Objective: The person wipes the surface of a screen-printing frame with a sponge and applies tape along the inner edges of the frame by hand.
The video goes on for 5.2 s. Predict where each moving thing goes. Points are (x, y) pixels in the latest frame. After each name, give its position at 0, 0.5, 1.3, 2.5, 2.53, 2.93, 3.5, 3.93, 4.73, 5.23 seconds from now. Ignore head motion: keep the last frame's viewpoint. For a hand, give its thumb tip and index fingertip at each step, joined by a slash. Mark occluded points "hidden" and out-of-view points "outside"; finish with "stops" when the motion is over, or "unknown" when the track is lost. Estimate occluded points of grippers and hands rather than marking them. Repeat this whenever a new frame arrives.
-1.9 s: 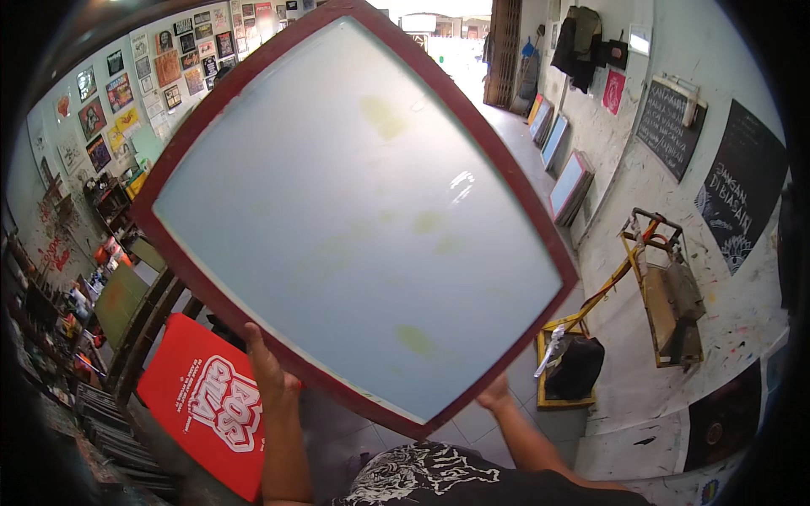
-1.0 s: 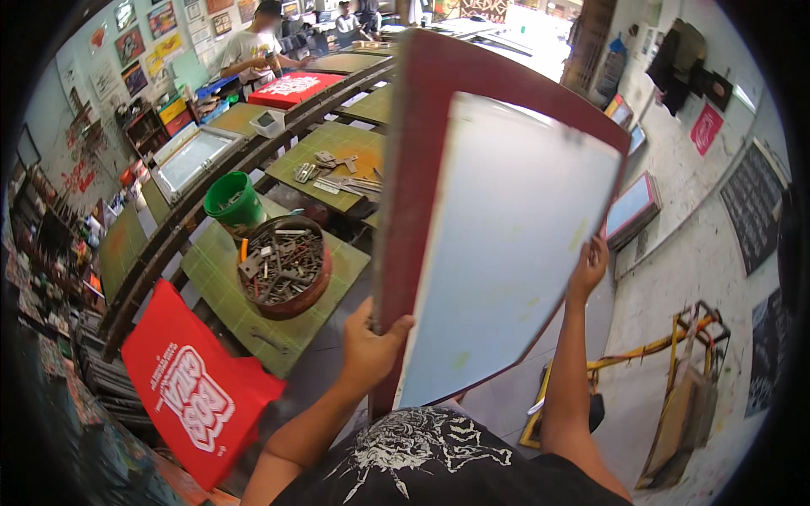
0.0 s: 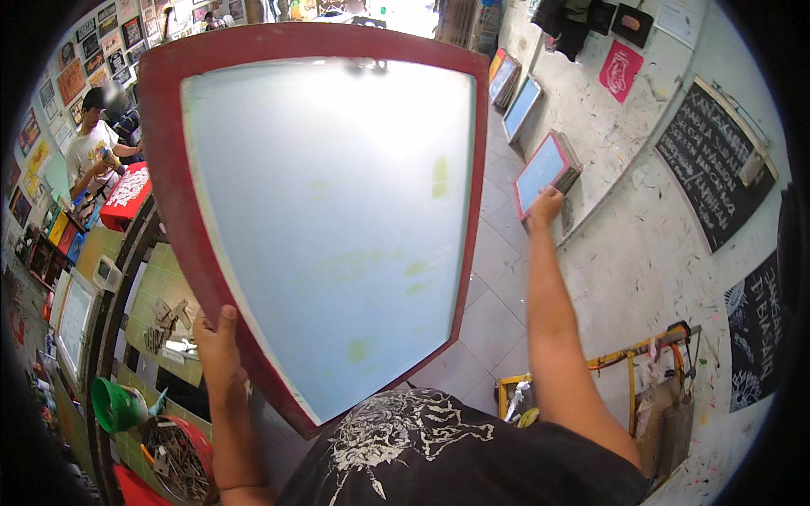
red screen-printing frame with blue mesh: (335, 228) (272, 158) (262, 200) (261, 198) (260, 200) (263, 198) (251, 182) stops
left hand: (225, 302)/(220, 288) (178, 94)/(166, 109) (202, 143)/(188, 167) (212, 164)/(204, 180) (212, 165)/(204, 181) (216, 158)/(208, 164) (310, 189)/(310, 188) (309, 214)/(310, 213) (289, 239)/(285, 240) (285, 240)/(279, 243)
right hand: (550, 187)/(544, 187) (390, 176)/(374, 176) (347, 176)/(336, 201) (308, 179)/(303, 204) (309, 181)/(304, 206) (312, 164)/(309, 182) (307, 176)/(293, 174) (296, 197)/(288, 203) (271, 210)/(266, 211) (274, 212)/(274, 213)

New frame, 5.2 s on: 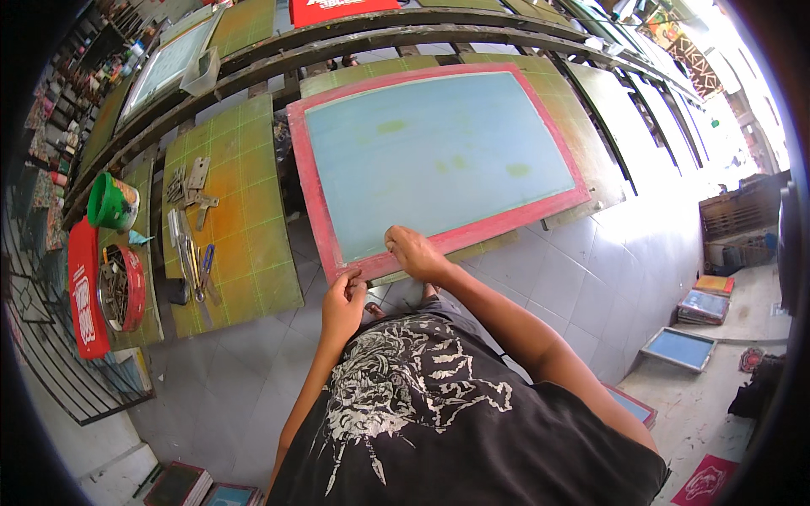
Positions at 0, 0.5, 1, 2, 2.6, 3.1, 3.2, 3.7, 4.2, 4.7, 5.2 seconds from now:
left hand: (363, 285)/(360, 273) (377, 292)/(381, 284) (412, 295)/(413, 301) (485, 297)/(482, 296) (483, 319)/(482, 318) (488, 348)/(491, 334) (498, 352)/(500, 336) (510, 364)/(510, 347) (419, 369)/(424, 370) (216, 352)/(230, 366) (185, 311)/(196, 316)
right hand: (392, 244)/(393, 243) (400, 302)/(394, 291) (430, 307)/(425, 293) (511, 302)/(508, 300) (519, 315)/(506, 282) (574, 26)/(577, 9) (575, 25)/(576, 7) (554, 14)/outside (575, 32)/(574, 17) (557, 42)/(559, 36) (253, 67)/(265, 73)

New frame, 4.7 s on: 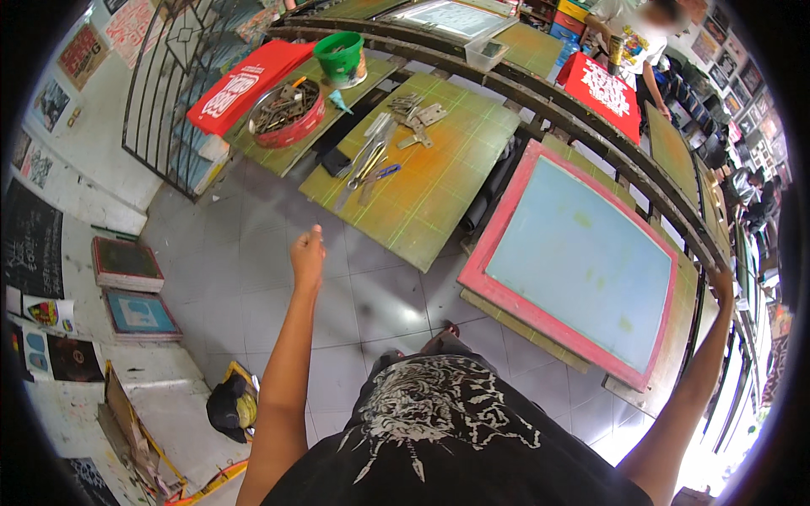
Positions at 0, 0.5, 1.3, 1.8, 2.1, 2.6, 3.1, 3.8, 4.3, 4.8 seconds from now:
clear plastic tub: (485, 53) (485, 53) (480, 61) (497, 88) (600, 213) (673, 383) (658, 373) (667, 369) stops
green and yellow sponge: (490, 49) (490, 49) (479, 54) (498, 78) (605, 205) (678, 381) (661, 370) (667, 367) (664, 369) (674, 376)
left hand: (313, 230)/(311, 250) (312, 182)/(314, 194) (324, 197)/(320, 200) (307, 187)/(308, 192) (300, 179)/(299, 178) (451, 312)/(451, 319) (533, 303)/(531, 304) (623, 365)/(624, 360) (635, 381)/(634, 373) (613, 381)/(614, 375)
right hand: (701, 260)/(705, 257) (523, 95)/(523, 106) (486, 72)/(486, 80) (521, 112)/(515, 120) (618, 257)/(612, 250) (666, 412)/(665, 404) (655, 395)/(653, 390) (668, 372)/(671, 358) (668, 371)/(671, 361) (682, 372)/(674, 366)

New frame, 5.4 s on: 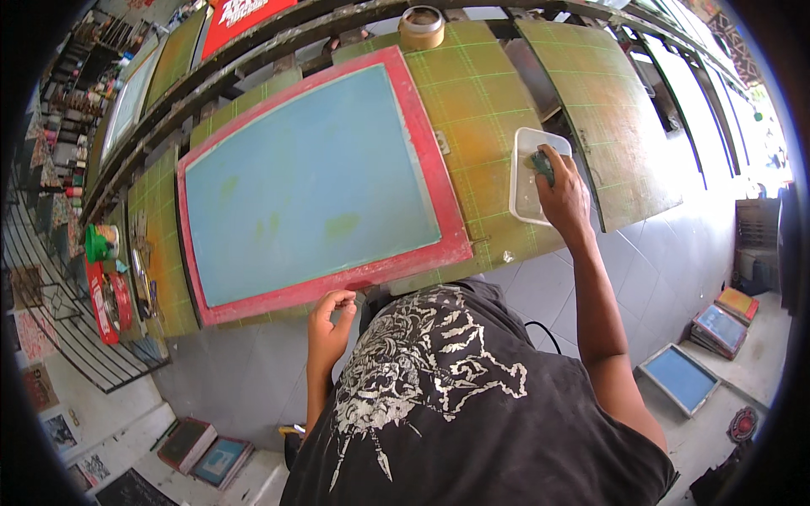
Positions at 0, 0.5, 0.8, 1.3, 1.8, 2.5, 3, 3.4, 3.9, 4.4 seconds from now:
green and yellow sponge: (543, 166) (538, 165) (553, 156) (572, 154) (569, 161) (448, 236) (329, 262) (245, 290) (216, 302) (284, 280)
left hand: (351, 305)/(351, 295) (314, 320)/(314, 312) (269, 329)/(269, 321) (211, 329)/(211, 325) (210, 321)/(205, 313) (214, 311)/(206, 303) (217, 310)/(210, 301) (223, 315)/(213, 300) stops
right hand: (542, 176)/(543, 149) (547, 175)/(542, 159) (545, 155)/(558, 151) (561, 151)/(575, 146) (555, 156)/(580, 153) (441, 243)/(460, 226) (325, 276)/(334, 263) (247, 303)/(249, 288) (218, 317)/(219, 303) (279, 290)/(288, 275)

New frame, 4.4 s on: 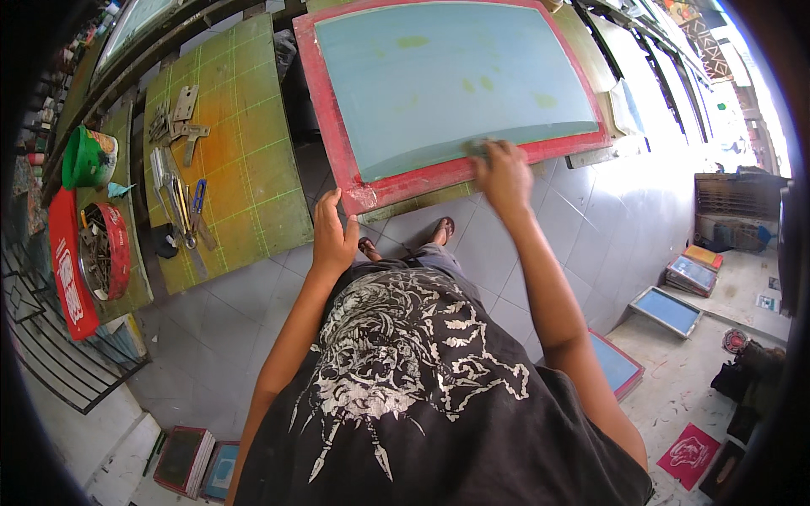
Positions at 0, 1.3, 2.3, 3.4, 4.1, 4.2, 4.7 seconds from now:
green and yellow sponge: (481, 149) (637, 118) stops
thick roll of brown tape: (541, 1) (541, 1) (541, 1) outside (545, 43) (528, 64) (442, 165)
thin, nearly used-up tape roll: outside outside outside (589, 44) stops
left hand: (351, 216)/(338, 190) (375, 119)/(361, 98) (560, 11)/(558, 5) outside outside/(531, 9) (460, 25)/(496, 30) (374, 147)/(407, 133)
right hand: (475, 160)/(486, 144) (639, 121)/(643, 115) (585, 264)/(587, 260) (566, 260)/(553, 268) (603, 62)/(567, 46) (583, 71)/(550, 59) (496, 165)/(476, 154)

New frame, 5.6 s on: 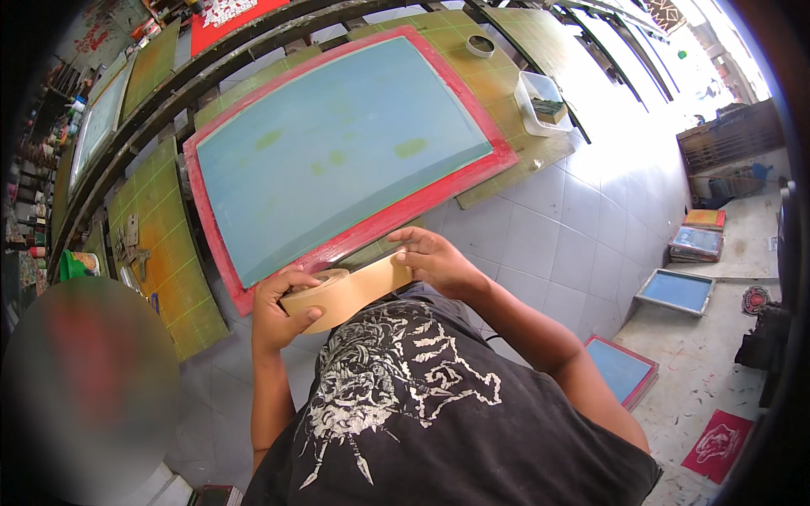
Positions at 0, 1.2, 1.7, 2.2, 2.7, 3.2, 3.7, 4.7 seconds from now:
thick roll of brown tape: (316, 301) (221, 343) (210, 322) (217, 305) (225, 300) (221, 304) (275, 333) (137, 429)
left hand: (324, 314)/(315, 287) (243, 345)/(242, 330) (232, 317)/(228, 312) (237, 297)/(231, 297) (241, 290)/(232, 291) (240, 292)/(234, 291) (251, 353)/(247, 331) (173, 463)/(148, 438)
right hand: (398, 256)/(389, 241) (506, 173)/(505, 168) (498, 149)/(498, 146) (495, 150)/(495, 147) (495, 146)/(496, 145) (506, 145)/(503, 138) (603, 106)/(602, 97) (728, 162)/(732, 155)

